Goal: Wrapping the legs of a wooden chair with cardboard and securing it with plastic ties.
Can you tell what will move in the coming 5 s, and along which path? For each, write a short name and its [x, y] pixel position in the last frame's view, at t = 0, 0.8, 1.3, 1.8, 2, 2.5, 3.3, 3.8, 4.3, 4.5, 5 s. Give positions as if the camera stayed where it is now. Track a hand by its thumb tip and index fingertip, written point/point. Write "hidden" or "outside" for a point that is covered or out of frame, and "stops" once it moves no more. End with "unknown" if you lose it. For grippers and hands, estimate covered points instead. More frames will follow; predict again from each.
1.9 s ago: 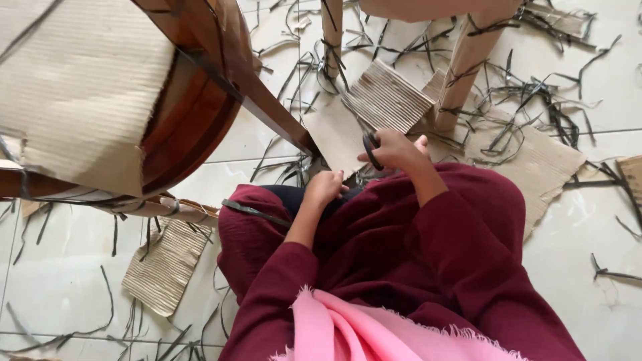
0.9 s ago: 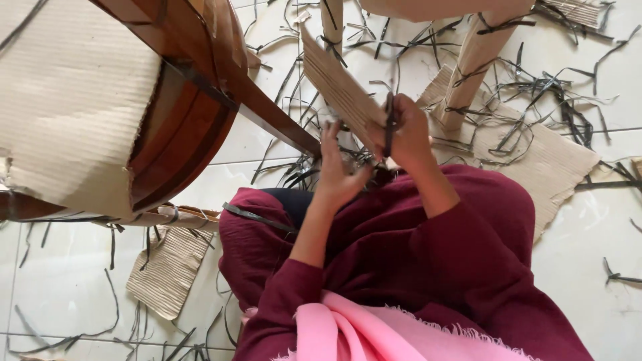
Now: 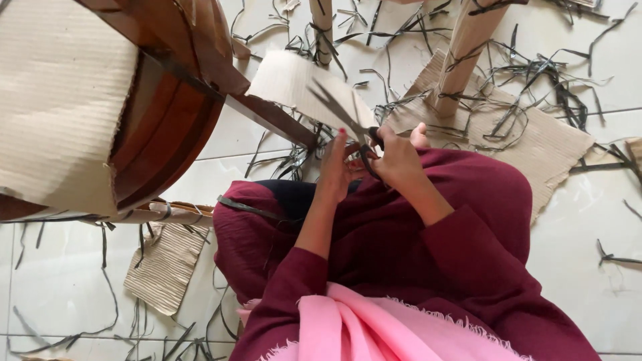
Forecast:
black-handled scissors: [356, 130] [407, 133] [471, 113] [488, 121] [496, 122] [454, 121] [432, 136] [413, 150] [464, 130] [422, 143] [379, 174]
large cardboard sheet: [313, 92] [319, 132] [349, 132] [377, 122] [379, 113] [351, 117] [335, 181] [327, 169] [374, 93] [345, 102] [314, 100]
left hand: [343, 131]/[343, 135] [350, 165]/[364, 173] [313, 172]/[322, 167] [391, 171]/[399, 179] [392, 163]/[383, 176] [359, 182]/[352, 172] [303, 194]/[312, 192] [299, 173]/[298, 173] [349, 186]/[339, 171] [380, 171]/[379, 159] [327, 132]/[318, 132]
right hand: [367, 155]/[376, 142] [387, 154]/[398, 144] [426, 131]/[443, 125] [463, 138]/[456, 141] [456, 145]/[462, 151] [422, 132]/[451, 136] [404, 144]/[422, 154] [386, 162]/[401, 165] [420, 134]/[434, 137] [378, 145]/[395, 142] [381, 180]/[370, 203]

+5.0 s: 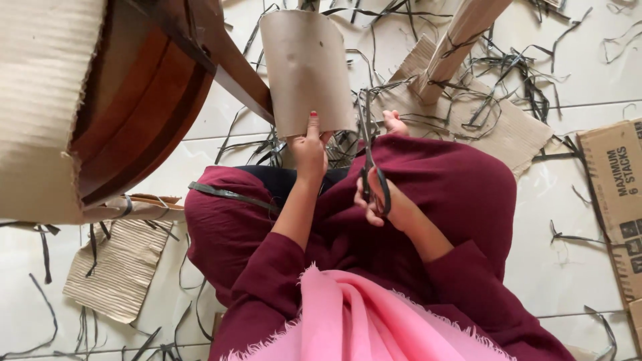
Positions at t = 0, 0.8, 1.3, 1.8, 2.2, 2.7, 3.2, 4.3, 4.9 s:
black-handled scissors: [369, 158] [361, 132] [373, 148] [382, 166] [417, 172] [421, 181] [408, 182] [379, 180] [376, 180]
large cardboard sheet: [307, 74] [323, 91] [312, 85] [355, 78] [377, 83] [365, 93] [349, 107] stops
left hand: [312, 112]/[301, 112] [320, 134]/[306, 125] [311, 124]/[299, 117] [335, 128]/[328, 124] [300, 123]/[301, 120] [287, 125]/[291, 118] [340, 167]/[355, 153] [363, 150]/[352, 139] [362, 151]/[351, 140]
right hand: [373, 166]/[358, 189] [366, 132]/[352, 165] [379, 149]/[358, 181] [385, 177]/[364, 197] [420, 185]/[397, 206] [418, 189]/[402, 208] [399, 189]/[395, 214] [383, 192]/[367, 212] [374, 195]/[367, 215]

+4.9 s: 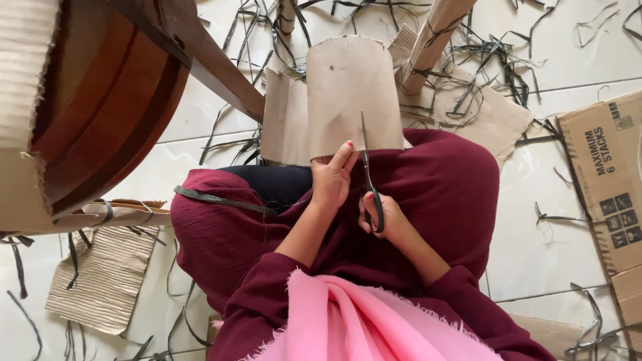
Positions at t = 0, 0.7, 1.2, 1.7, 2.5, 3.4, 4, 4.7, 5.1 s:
black-handled scissors: [367, 175] [360, 164] [367, 165] [373, 158] [377, 136] [389, 133] [415, 108] [425, 139] [396, 208]
large cardboard sheet: [339, 103] [328, 103] [335, 105] [339, 108] [345, 109] [343, 120] [344, 125] [351, 124] [345, 87]
left hand: [352, 147]/[340, 137] [346, 149]/[335, 140] [354, 152]/[347, 147] [359, 164]/[351, 154] [360, 166]/[352, 154] [367, 179]/[360, 166] [366, 186]/[361, 174] [321, 142]/[317, 135] [317, 108]/[307, 96]
right hand: [366, 191]/[361, 211] [361, 175]/[355, 201] [359, 177]/[361, 202] [368, 171]/[362, 188] [374, 147]/[367, 178] [382, 136]/[380, 164] [403, 89]/[379, 119] [396, 144]/[393, 178] [411, 241]/[385, 243]

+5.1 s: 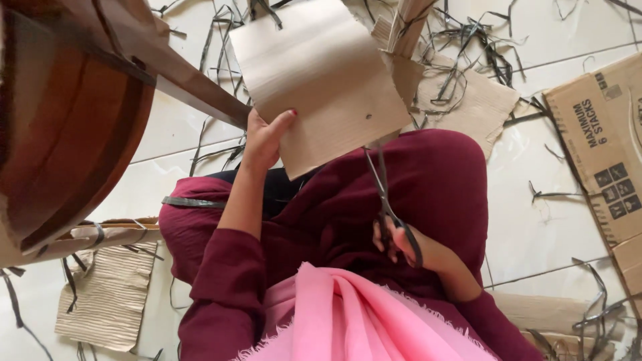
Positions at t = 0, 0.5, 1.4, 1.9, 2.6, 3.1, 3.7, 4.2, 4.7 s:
black-handled scissors: [385, 201] [377, 177] [372, 173] [366, 183] [364, 182] [359, 182] [364, 185] [365, 197] [366, 194]
large cardboard sheet: [321, 85] [325, 106] [329, 110] [323, 111] [319, 112] [309, 116] [319, 128] [325, 138] [326, 141]
left hand: [296, 108]/[285, 98] [298, 117]/[286, 104] [304, 123]/[263, 86] [300, 119]/[256, 86] [295, 122]/[252, 89] [288, 132]/[247, 98] [310, 146]/[271, 108] [289, 138]/[253, 107] [296, 141]/[249, 111]
right hand: [401, 231]/[378, 236] [380, 192]/[379, 215] [378, 189]/[367, 210] [372, 196]/[365, 218] [364, 198]/[370, 221] [357, 197]/[370, 220] [353, 194]/[364, 220] [355, 211]/[364, 223] [355, 206]/[367, 230]

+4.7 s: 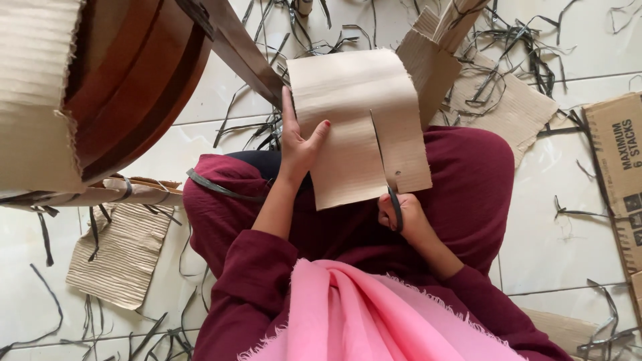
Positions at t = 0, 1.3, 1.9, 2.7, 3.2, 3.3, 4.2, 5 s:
black-handled scissors: [388, 185] [378, 166] [379, 167] [375, 175] [378, 171] [379, 162] [380, 149] [394, 135]
large cardboard sheet: [358, 125] [355, 118] [357, 116] [350, 118] [350, 120] [351, 124] [348, 137] [360, 144]
left hand: [328, 121]/[284, 85] [321, 118]/[306, 96] [323, 121]/[301, 92] [319, 105]/[313, 97] [320, 112]/[313, 111] [327, 116]/[318, 115] [334, 124]/[324, 120] [348, 132]/[341, 130]
right hand: [375, 196]/[384, 221] [377, 186]/[382, 211] [372, 183]/[378, 207] [364, 190]/[375, 203] [370, 187]/[380, 206] [378, 180]/[384, 205] [372, 167]/[381, 192] [389, 146]/[388, 178]

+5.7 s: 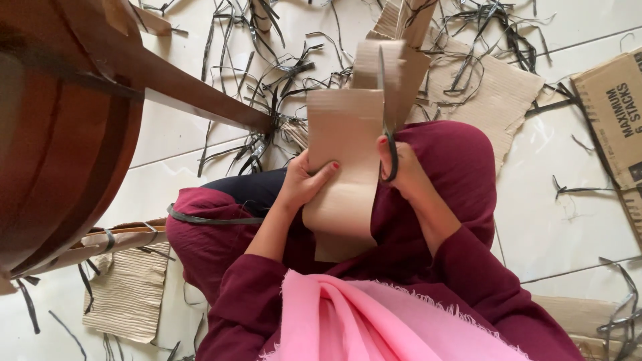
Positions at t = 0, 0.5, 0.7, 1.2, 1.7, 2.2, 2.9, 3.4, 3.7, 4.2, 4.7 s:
black-handled scissors: [386, 122] [399, 103] [404, 94] [396, 89] [556, 92] [488, 74] [485, 91] [483, 103] stops
large cardboard sheet: [343, 168] [319, 171] [337, 173] [348, 161] [434, 130] [453, 88] [511, 82] [351, 165] [309, 184] [262, 145] [249, 171]
narrow cardboard strip: [377, 70] [377, 70] [380, 108] [374, 79] [446, 140] [422, 162] [465, 60] [465, 60] hidden hidden hidden
left hand: [338, 162]/[330, 160] [308, 149]/[306, 154] [334, 161]/[330, 150] [356, 141]/[353, 136] [427, 98]/[431, 99] [463, 47]/[458, 40] [495, 66]/[495, 86] [324, 179]/[325, 146] [289, 202]/[296, 179] [269, 191]/[277, 185] [248, 191]/[247, 178]
right hand: [380, 134]/[383, 168] [371, 131]/[397, 142] [381, 121]/[408, 115] [387, 116]/[398, 111] [498, 88]/[522, 90] [488, 90]/[490, 93] [539, 93]/[538, 77] [333, 196]/[398, 136] [296, 231]/[335, 149] [273, 181]/[298, 118] [265, 179]/[284, 137]

